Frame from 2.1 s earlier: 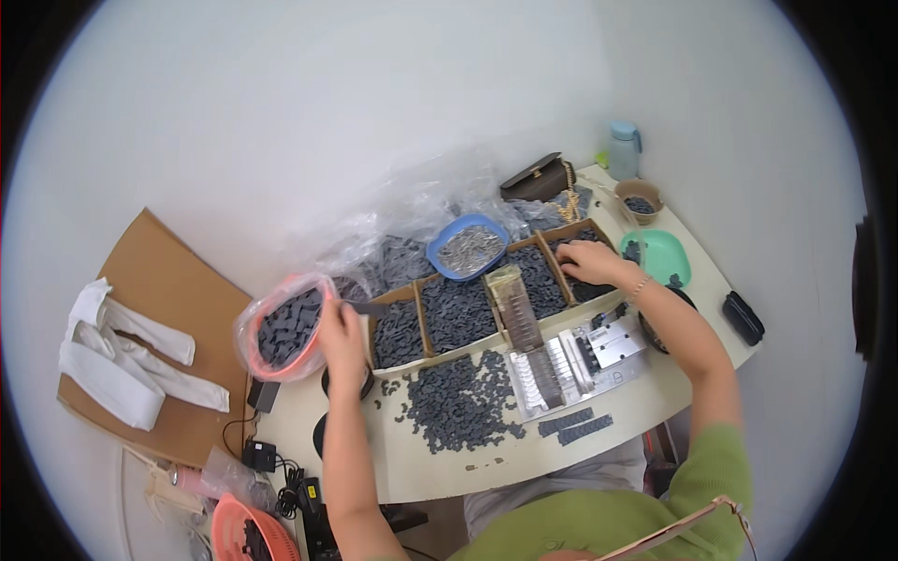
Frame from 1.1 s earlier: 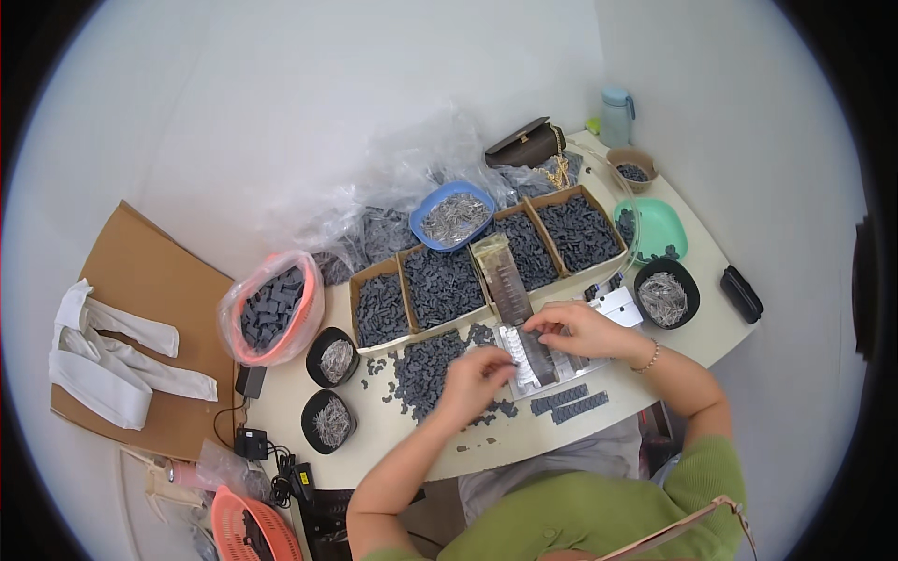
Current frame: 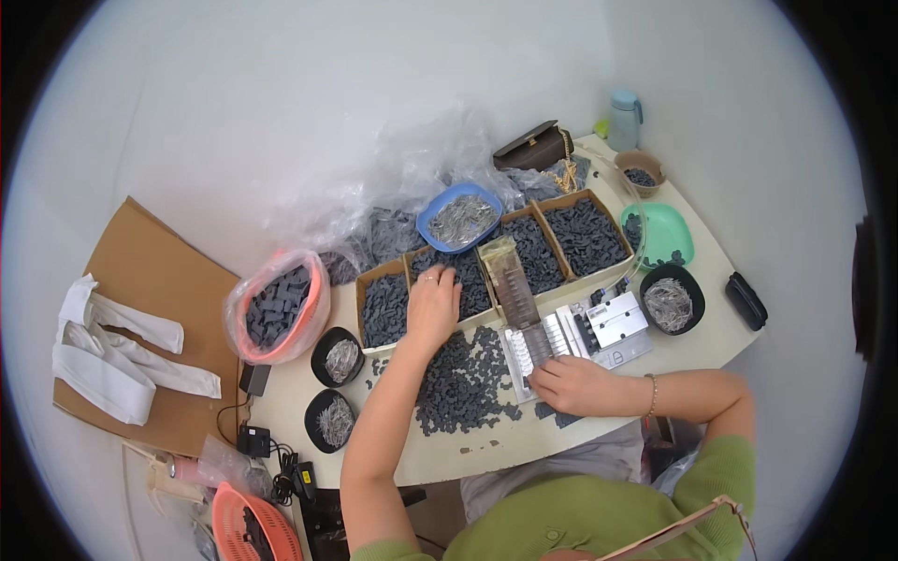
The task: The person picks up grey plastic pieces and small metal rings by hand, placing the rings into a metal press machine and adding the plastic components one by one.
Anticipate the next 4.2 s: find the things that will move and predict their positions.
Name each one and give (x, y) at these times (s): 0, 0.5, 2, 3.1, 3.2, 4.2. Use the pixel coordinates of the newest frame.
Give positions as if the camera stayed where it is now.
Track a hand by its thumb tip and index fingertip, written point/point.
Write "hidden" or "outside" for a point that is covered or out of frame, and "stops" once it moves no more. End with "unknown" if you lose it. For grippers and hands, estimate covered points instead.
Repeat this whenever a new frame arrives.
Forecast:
left hand: (461, 289)/(457, 273) (471, 298)/(469, 280) (526, 397)/(534, 374) (496, 383)/(501, 374) (497, 385)/(503, 375) (458, 359)/(459, 349)
right hand: (553, 394)/(547, 387) (520, 248)/(514, 241) (540, 362)/(534, 354) (491, 344)/(485, 338) (489, 344)/(482, 338) (541, 375)/(528, 362)

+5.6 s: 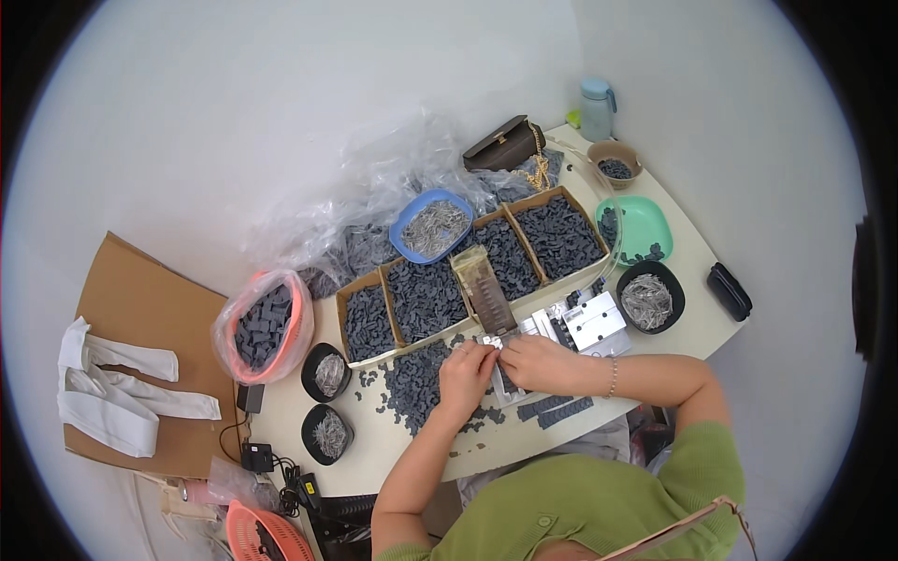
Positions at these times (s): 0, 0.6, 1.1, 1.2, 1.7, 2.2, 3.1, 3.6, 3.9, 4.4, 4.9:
left hand: (495, 352)/(491, 351) (500, 372)/(499, 349) (457, 347)/(458, 340) (469, 346)/(474, 336) (464, 356)/(465, 348) (475, 358)/(477, 351) (435, 393)/(433, 377) (334, 428)/(328, 426) (322, 428)/(318, 429) (518, 381)/(515, 378) (528, 406)/(529, 382)
right hand: (518, 372)/(513, 365) (644, 240)/(638, 228) (626, 232)/(624, 228) (626, 227)/(623, 224) (604, 231)/(605, 219) (635, 246)/(627, 243) (516, 351)/(513, 346) (525, 349)/(513, 337) (642, 295)/(639, 286) (639, 306)/(639, 300) (644, 290)/(641, 282)

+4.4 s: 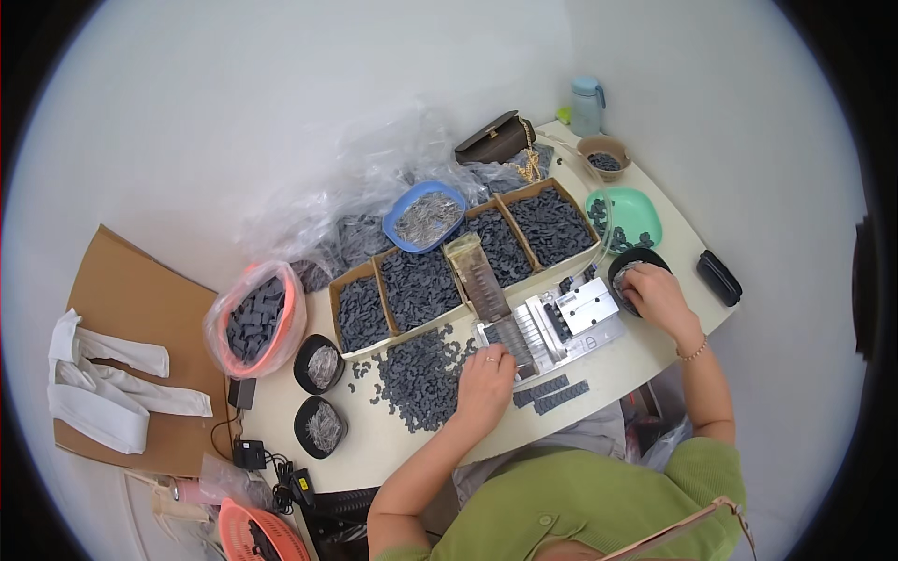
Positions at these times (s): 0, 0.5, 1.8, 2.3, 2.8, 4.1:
left hand: (513, 369)/(510, 366) (524, 394)/(524, 370) (331, 365)/(329, 363) (320, 366)/(318, 367) (504, 371)/(514, 355) (522, 374)/(498, 331)
right hand: (631, 293)/(631, 288) (636, 277)/(632, 269) (446, 229)/(442, 220) (446, 223)/(445, 220) (449, 212)/(449, 209) (530, 345)/(513, 327)

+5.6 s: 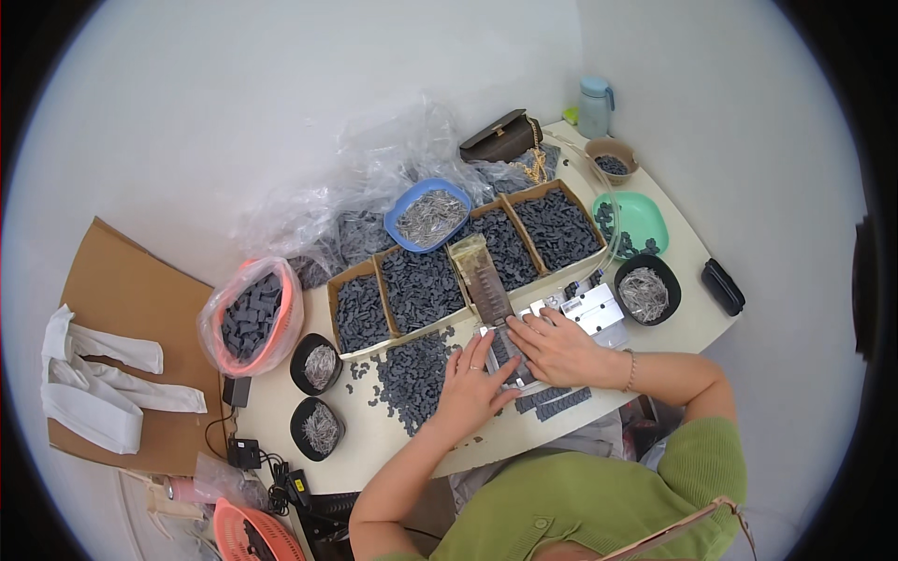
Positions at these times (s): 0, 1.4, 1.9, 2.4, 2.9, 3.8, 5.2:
hinged metal press lid: (481, 279) (510, 343) (481, 280) stops
grey assembled link strip: (505, 356) (505, 356) (503, 351) (264, 303) hidden hidden hidden
left hand: (515, 393)/(517, 359) (491, 398)/(491, 376) (505, 376)/(501, 374) (271, 300)/(261, 295) (367, 313)/(369, 306) (511, 389)/(510, 382) (504, 399)/(513, 376)
right hand: (533, 359)/(515, 332) (530, 347)/(520, 337) (539, 233)/(533, 231) (567, 241)/(565, 234) (539, 314)/(540, 304) (525, 372)/(517, 364) (507, 278)/(503, 273)

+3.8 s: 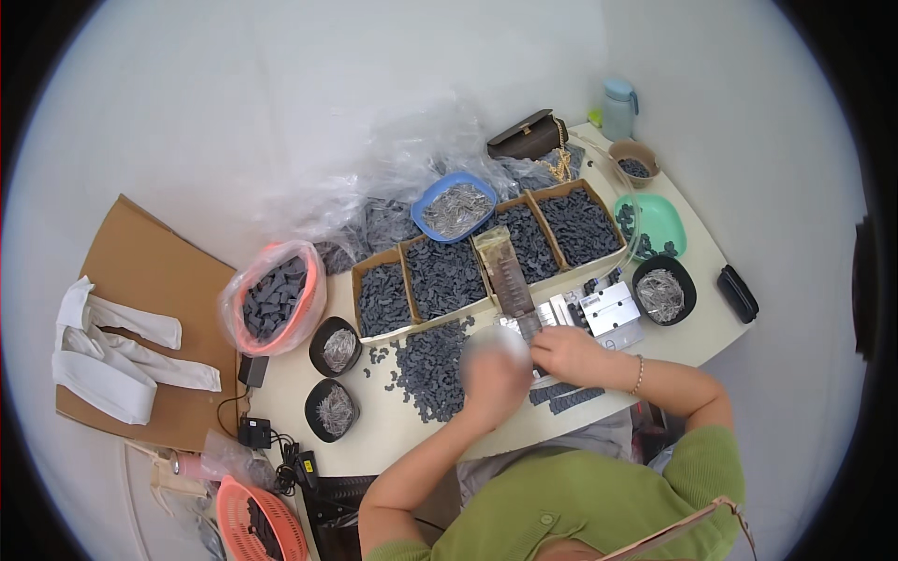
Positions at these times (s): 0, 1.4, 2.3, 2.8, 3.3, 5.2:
left hand: (526, 382)/(525, 374) (518, 391)/(528, 368) (503, 347)/(507, 338) (519, 380)/(516, 369) (463, 341)/(463, 335) (455, 347)/(459, 341)
right hand: (540, 366)/(533, 357) (528, 272)/(524, 266) (543, 369)/(526, 360) (500, 336)/(495, 333) (500, 330)/(491, 327) (525, 344)/(518, 338)

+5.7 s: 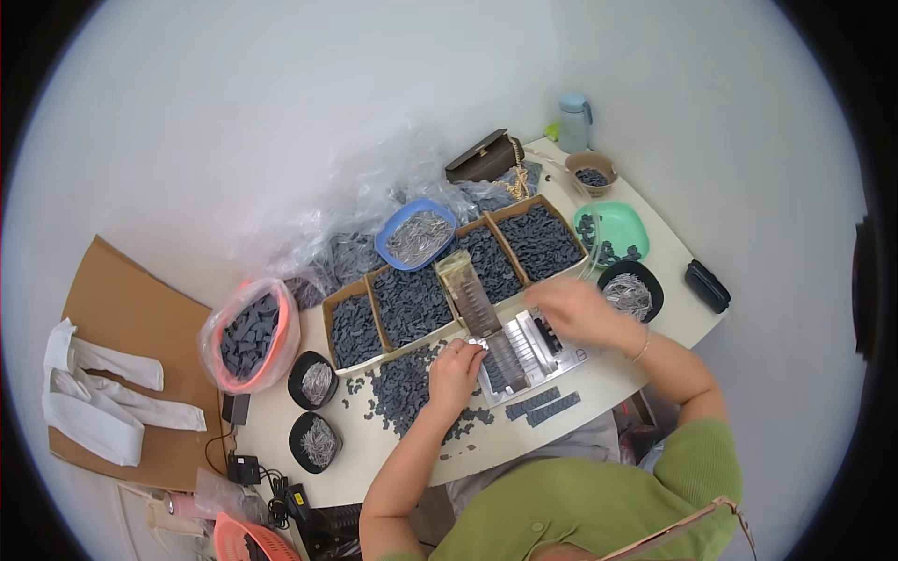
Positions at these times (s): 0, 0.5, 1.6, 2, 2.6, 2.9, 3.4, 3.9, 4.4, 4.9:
left hand: (482, 354)/(478, 351) (485, 369)/(484, 351) (316, 435)/(311, 437) (407, 402)/(404, 401) (509, 394)/(518, 379) (508, 401)/(495, 363) (372, 371)/(360, 354) (320, 380)/(318, 380) (467, 381)/(465, 378) (509, 387)/(507, 370)
right hand: (545, 310)/(528, 301) (606, 246)/(605, 236) (517, 346)/(509, 339) (626, 304)/(622, 295) (636, 294)/(630, 287) (549, 359)/(542, 351) (535, 359)/(516, 360) (426, 257)/(425, 251) (432, 240)/(432, 238) (499, 341)/(499, 333)

